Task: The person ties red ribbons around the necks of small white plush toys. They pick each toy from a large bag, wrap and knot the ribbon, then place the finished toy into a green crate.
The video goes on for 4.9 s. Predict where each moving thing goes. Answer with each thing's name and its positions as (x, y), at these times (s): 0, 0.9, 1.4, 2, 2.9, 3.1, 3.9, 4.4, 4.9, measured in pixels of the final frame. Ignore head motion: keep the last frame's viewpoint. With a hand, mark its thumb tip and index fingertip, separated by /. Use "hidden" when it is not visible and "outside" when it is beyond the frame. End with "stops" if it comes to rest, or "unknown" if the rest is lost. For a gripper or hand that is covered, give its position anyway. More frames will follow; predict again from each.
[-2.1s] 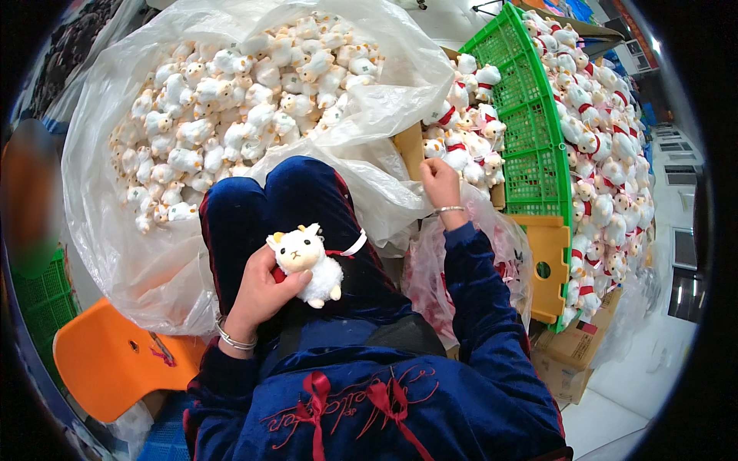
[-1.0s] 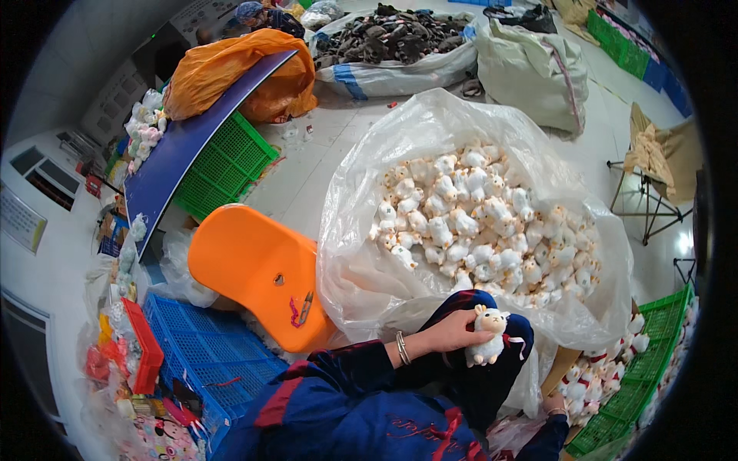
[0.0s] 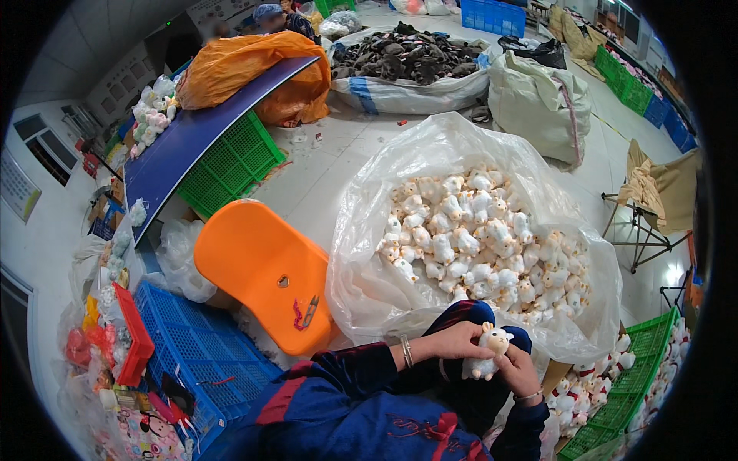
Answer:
red and pale pink neck ribbon: (509, 346) (496, 351) (503, 344) (506, 343) (501, 339) (501, 341) (508, 333) (502, 328) (506, 337)
left hand: (490, 356)/(490, 349) (487, 352)/(477, 348) (491, 348)/(480, 346) (494, 343)/(488, 342) (494, 339)/(487, 336) (498, 341)/(494, 336) (502, 339)/(502, 335) (504, 338)/(496, 337) (498, 336)/(495, 334)
right hand: (496, 357)/(491, 350) (493, 355)/(503, 359) (507, 355)/(508, 359) (514, 348)/(516, 350) (504, 346)/(506, 344) (502, 348)/(503, 346) (504, 335)/(504, 330) (511, 332)/(507, 327) (518, 338)/(515, 338)

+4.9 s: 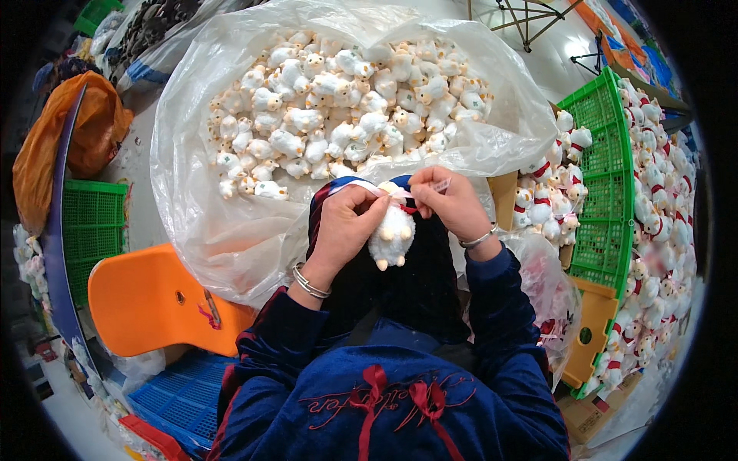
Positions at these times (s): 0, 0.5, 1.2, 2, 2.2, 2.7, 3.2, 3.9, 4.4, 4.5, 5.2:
red and pale pink neck ribbon: (395, 196) (390, 204) (391, 195) (393, 206) (393, 207) (394, 209) (390, 211) (394, 215) (388, 224) (389, 223) (398, 216)
left hand: (383, 202)/(380, 200) (386, 208)/(388, 199) (385, 202)/(386, 194) (388, 210)/(388, 204) (391, 211)/(390, 207) (388, 213)/(390, 208) (378, 220)/(377, 218) (382, 228)/(391, 225) (385, 231)/(386, 230) (384, 236)/(385, 235) (393, 224)/(391, 218)
right hand: (413, 188)/(409, 190) (418, 227)/(412, 231) (412, 212)/(410, 214) (400, 209)/(399, 202) (404, 208)/(404, 200) (403, 212)/(410, 209) (419, 187)/(422, 192) (387, 224)/(395, 210) (395, 225)/(397, 219) (395, 227)/(399, 220) (402, 219)/(402, 218)

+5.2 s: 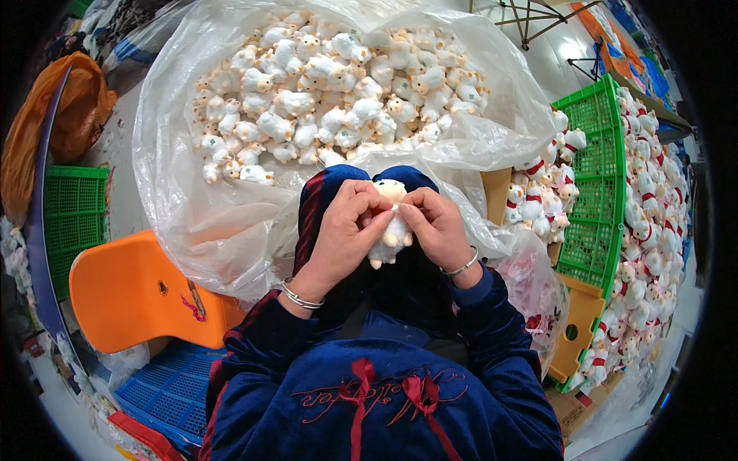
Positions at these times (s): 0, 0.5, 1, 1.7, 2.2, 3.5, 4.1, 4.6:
red and pale pink neck ribbon: (394, 207) (410, 208) (414, 209) (408, 214) (408, 210) hidden hidden (406, 217)
left hand: (389, 216)/(388, 210) (405, 215)/(406, 207) (403, 217)/(405, 209) (393, 219)/(390, 217) (395, 219)/(394, 214) (406, 230)/(402, 221) (405, 223)/(400, 216) (400, 217)/(400, 214)
right hand: (398, 211)/(399, 210) (416, 202)/(418, 208) (423, 206)/(428, 216) (426, 217)/(421, 232) (417, 212)/(409, 206) (413, 210)/(417, 209) (405, 208)/(409, 206) (411, 222)/(410, 216)

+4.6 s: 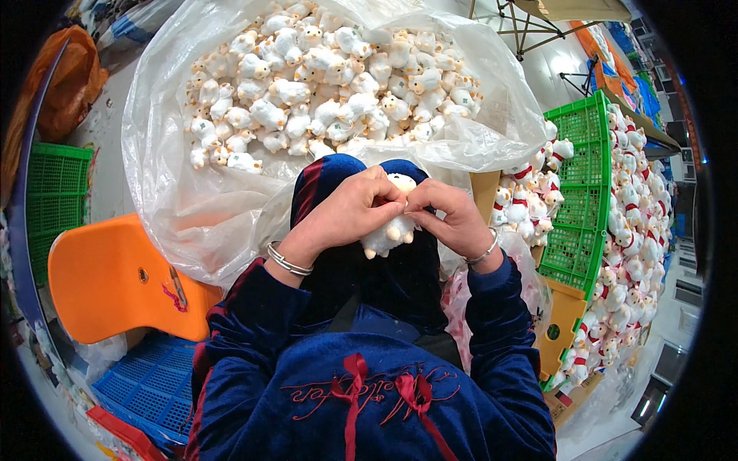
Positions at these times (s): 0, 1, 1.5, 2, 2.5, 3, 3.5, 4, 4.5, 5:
left hand: (400, 209)/(399, 206) (397, 206)/(393, 203) (394, 207)/(391, 205) (395, 212)/(396, 207) (385, 216)/(384, 210) (392, 212)/(375, 207) (386, 222)/(366, 215) (388, 220)/(376, 217) (380, 225)/(367, 222) (381, 214)/(374, 206)
right hand: (410, 215)/(409, 209) (408, 208)/(411, 203) (405, 211)/(410, 207) (405, 214)/(411, 208) (416, 216)/(420, 208) (428, 197)/(411, 223) (431, 194)/(418, 214) (425, 202)/(423, 201) (410, 249)/(406, 242) (401, 221)/(406, 208)

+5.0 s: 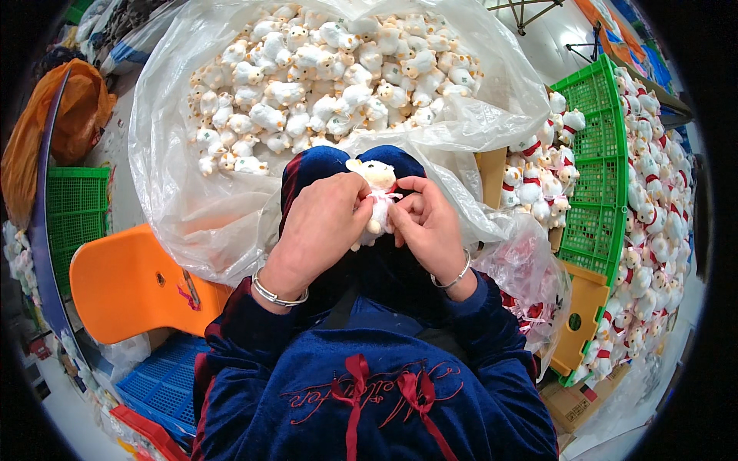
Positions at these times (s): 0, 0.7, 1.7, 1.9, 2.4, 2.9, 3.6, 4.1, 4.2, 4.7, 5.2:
left hand: (365, 202)/(357, 196) (360, 199)/(357, 184) (362, 203)/(355, 191) (367, 200)/(360, 192) (365, 191)/(356, 193) (366, 181)/(359, 189) (376, 196)/(366, 193) (389, 200)/(371, 200) (392, 201)/(374, 200) (385, 203)/(376, 203) (365, 196)/(364, 202)
right hand: (388, 208)/(394, 195) (384, 202)/(386, 200) (390, 193)/(390, 185) (389, 194)/(390, 182) (390, 224)/(386, 212) (392, 212)/(390, 203) (389, 199)/(388, 197) (394, 192)/(399, 197) (398, 193)/(404, 195) (394, 192)/(400, 195) (387, 196)/(389, 202)

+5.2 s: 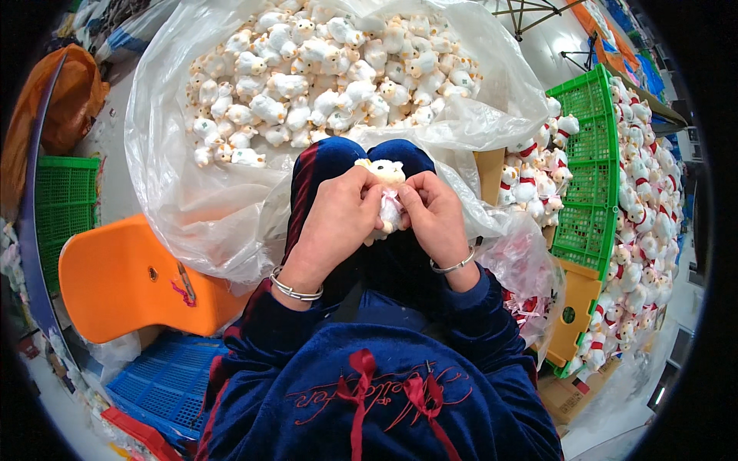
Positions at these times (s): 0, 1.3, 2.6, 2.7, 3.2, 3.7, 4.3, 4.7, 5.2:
left hand: (380, 187)/(377, 193) (365, 197)/(366, 204) (383, 203)/(369, 202) (379, 207)/(368, 205) (378, 206)/(370, 207) (376, 210)/(367, 213) (385, 196)/(370, 204) (379, 188)/(370, 195) (375, 197)/(369, 198)
right hand: (400, 188)/(400, 194) (399, 188)/(399, 200) (404, 197)/(401, 188) (406, 190)/(402, 183) (407, 185)/(402, 177) (406, 184)/(405, 183) (409, 179)/(404, 189) (404, 177)/(403, 190) (378, 221)/(401, 181)

